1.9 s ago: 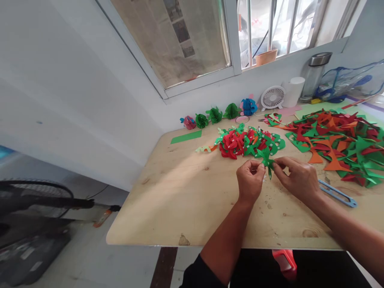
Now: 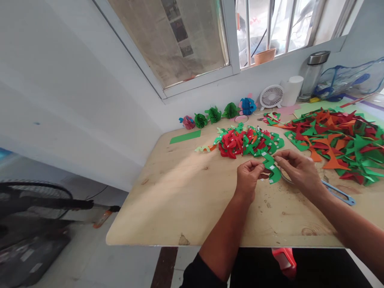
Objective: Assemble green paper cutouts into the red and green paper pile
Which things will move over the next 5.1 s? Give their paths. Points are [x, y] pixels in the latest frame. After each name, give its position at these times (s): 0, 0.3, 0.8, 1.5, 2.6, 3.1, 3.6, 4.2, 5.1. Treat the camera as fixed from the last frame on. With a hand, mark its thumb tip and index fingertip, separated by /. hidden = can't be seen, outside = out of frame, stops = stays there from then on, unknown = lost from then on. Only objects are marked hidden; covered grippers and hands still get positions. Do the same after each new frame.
right hand: [274, 158]/[274, 160] [273, 160]/[274, 161] [273, 158]/[275, 161] [273, 158]/[276, 161] [280, 154]/[282, 155] [274, 158]/[278, 161] [272, 159]/[277, 163] stops

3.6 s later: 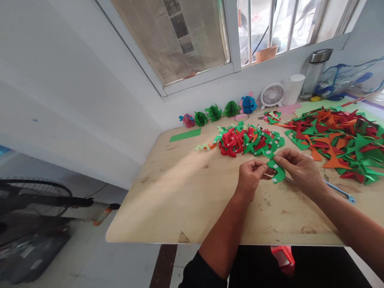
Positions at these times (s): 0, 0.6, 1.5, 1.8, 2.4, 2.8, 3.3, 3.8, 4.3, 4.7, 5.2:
right hand: [273, 157]/[278, 161] [273, 158]/[276, 162] [274, 159]/[276, 162] [274, 160]/[275, 162] [273, 159]/[276, 162] [274, 160]/[275, 161] [274, 161]/[275, 164] [275, 161]/[276, 164] [274, 163]/[275, 166] [275, 162]/[276, 163] [277, 156]/[276, 152]

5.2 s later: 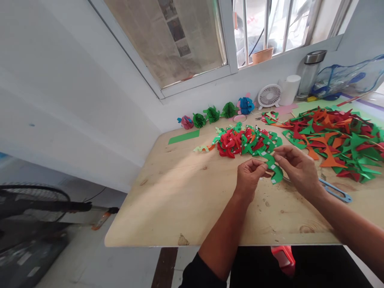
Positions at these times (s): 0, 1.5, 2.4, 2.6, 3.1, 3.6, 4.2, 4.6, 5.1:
green paper cutout with white tape tabs: [274, 169] [268, 161] [264, 165] [264, 165] [269, 172] [271, 173] [270, 171] [266, 164] [264, 160]
left hand: [271, 164]/[267, 169] [268, 162]/[262, 161] [259, 159]/[260, 166] [258, 158]/[259, 164] [260, 162]/[260, 155] [258, 164]/[260, 160] [256, 161]/[254, 160] [253, 157]/[253, 158] [262, 164]/[264, 163]
right hand: [274, 156]/[273, 152] [270, 162]/[270, 166] [266, 165]/[269, 170] [266, 166]/[269, 171] [268, 166]/[271, 171] [271, 169]/[272, 171] [271, 167]/[272, 170] [272, 157]/[273, 155] [268, 163]/[269, 156]

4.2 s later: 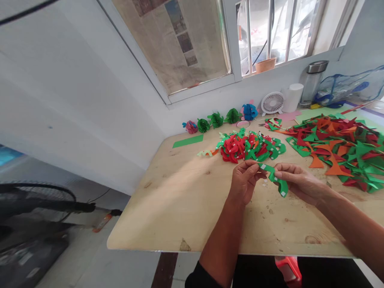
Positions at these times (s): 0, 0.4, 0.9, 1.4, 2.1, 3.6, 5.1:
green paper cutout with white tape tabs: [274, 177] [270, 170] [267, 166] [268, 168] [268, 167] [267, 171] [270, 173]
left hand: [260, 166]/[258, 165] [256, 163]/[257, 164] [265, 169]/[267, 169] [266, 170]/[268, 170] [270, 171]/[273, 170] [258, 164]/[258, 165] [263, 166]/[261, 165]
right hand: [275, 173]/[276, 177] [276, 163]/[277, 161] [272, 169]/[273, 162] [271, 171]/[272, 170] [274, 171]/[270, 172] [275, 173]/[272, 176] [276, 170]/[271, 165]

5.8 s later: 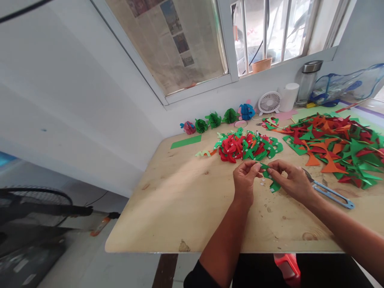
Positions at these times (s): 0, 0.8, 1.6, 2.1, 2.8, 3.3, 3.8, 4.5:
green paper cutout with white tape tabs: [268, 173] [269, 177] [265, 169] [265, 168] [265, 165] [265, 165] stops
left hand: [260, 164]/[258, 165] [256, 161]/[257, 168] [261, 165]/[259, 171] [263, 165]/[261, 171] [266, 169]/[259, 161] stops

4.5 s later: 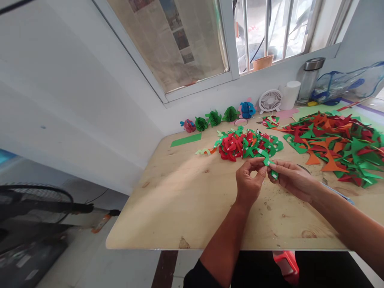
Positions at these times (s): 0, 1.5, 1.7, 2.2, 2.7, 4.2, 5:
green paper cutout with white tape tabs: [268, 165] [267, 166] [267, 165] [269, 166] [269, 167] [263, 172] [271, 169]
left hand: [268, 168]/[265, 160] [267, 165]/[261, 162] [267, 165]/[263, 164] [268, 166]/[265, 166] [270, 166]/[264, 166] [252, 160]/[255, 168] [268, 166]/[269, 172]

